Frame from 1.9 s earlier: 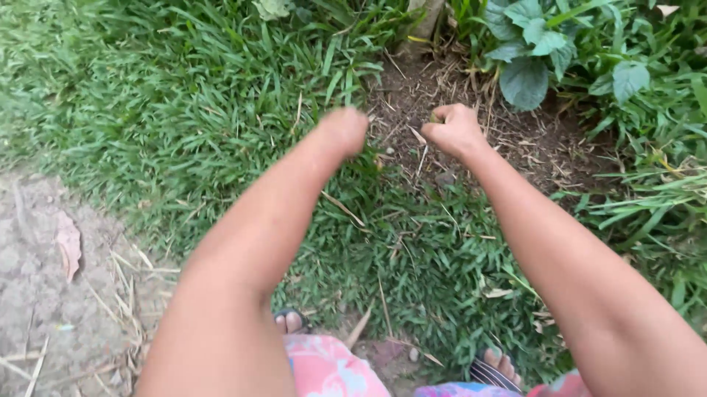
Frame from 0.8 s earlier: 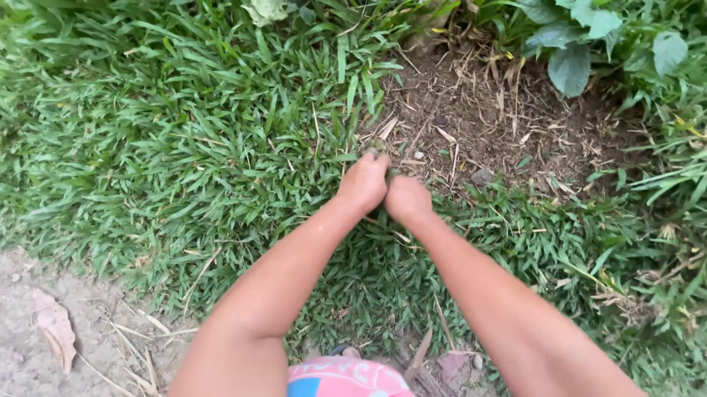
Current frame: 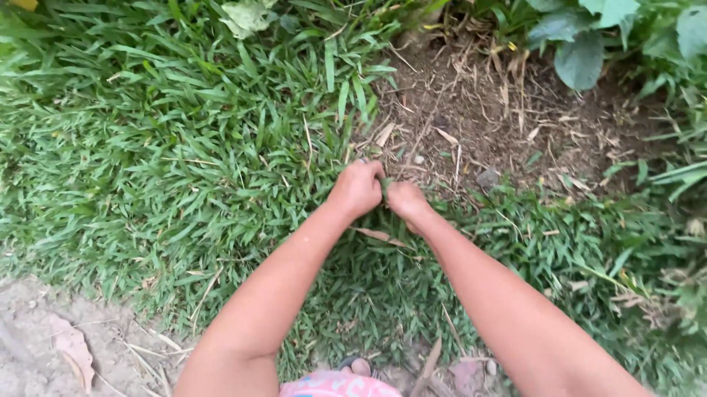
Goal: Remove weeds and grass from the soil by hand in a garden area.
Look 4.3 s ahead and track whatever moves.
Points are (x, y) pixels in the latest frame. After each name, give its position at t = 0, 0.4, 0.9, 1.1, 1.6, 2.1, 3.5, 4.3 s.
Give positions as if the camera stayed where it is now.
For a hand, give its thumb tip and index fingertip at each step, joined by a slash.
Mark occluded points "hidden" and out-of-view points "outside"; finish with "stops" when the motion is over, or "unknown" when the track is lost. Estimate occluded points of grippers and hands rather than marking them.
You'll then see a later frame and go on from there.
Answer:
clump of grass with roots: (352, 96) (352, 96) (352, 96) (352, 96) (352, 96) (352, 96) (346, 75) (391, 113)
left hand: (374, 178)/(380, 174) (380, 171)/(383, 163) (380, 108)/(376, 97) (386, 132)/(382, 130) (365, 103)/(370, 91) (385, 121)/(392, 111) (353, 104)/(348, 106) (380, 131)/(380, 123)
right hand: (389, 189)/(390, 200) (397, 190)/(397, 203) (397, 155)/(406, 155) (398, 151)/(403, 148) (384, 170)/(392, 159) (381, 171)/(389, 162) (380, 177)/(383, 167) (384, 184)/(388, 167)

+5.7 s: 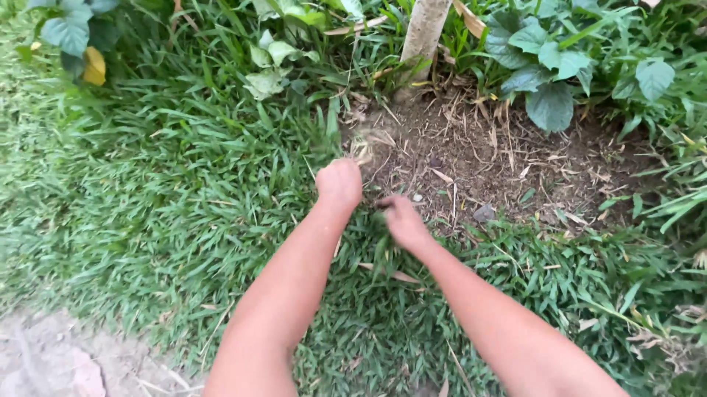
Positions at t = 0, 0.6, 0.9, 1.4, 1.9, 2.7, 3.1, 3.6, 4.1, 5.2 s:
clump of grass with roots: (353, 149) (428, 186) (439, 147) hidden hidden (441, 166) (670, 146) (657, 156) stops
broad-leaved dark green weed: (544, 66) (544, 66) (544, 66) (544, 66) (544, 66) (544, 66) (544, 66) (544, 66) (523, 59) (477, 70)
left hand: (352, 177)/(351, 177) (426, 212)/(416, 199) (375, 172)/(364, 149) (369, 168)/(365, 158) (366, 167)/(361, 155) (408, 186)/(393, 161) (656, 156)/(652, 122) (588, 154)/(593, 134) (474, 96)/(481, 73) (484, 84)/(484, 72)
right hand: (389, 213)/(387, 205) (430, 179)/(424, 181) (419, 168)/(433, 159) (425, 102)/(419, 94) (419, 112)/(422, 115) (437, 179)/(444, 180) outside (686, 133)/outside (521, 122)/(505, 116) (481, 106)/(481, 112)

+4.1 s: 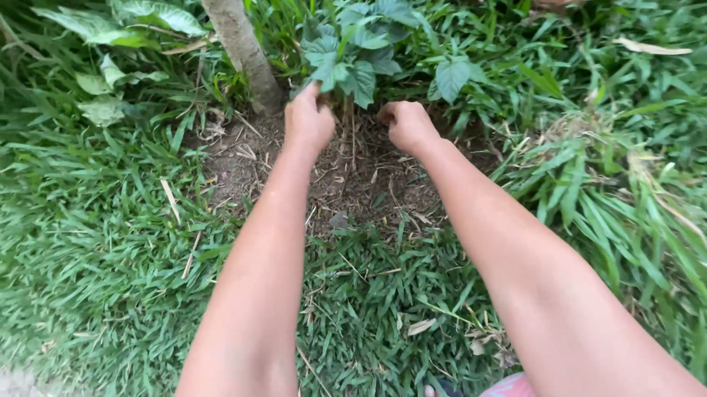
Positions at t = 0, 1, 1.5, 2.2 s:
broad-leaved dark green weed: (342, 66) (324, 79) (313, 101) (315, 91)
left hand: (322, 104)/(327, 80) (349, 88)/(351, 74) (338, 114)/(337, 117) (337, 110)/(337, 112)
right hand: (393, 121)/(380, 116) (363, 107)/(370, 112) (358, 95)/(361, 90) (363, 66)/(349, 79)

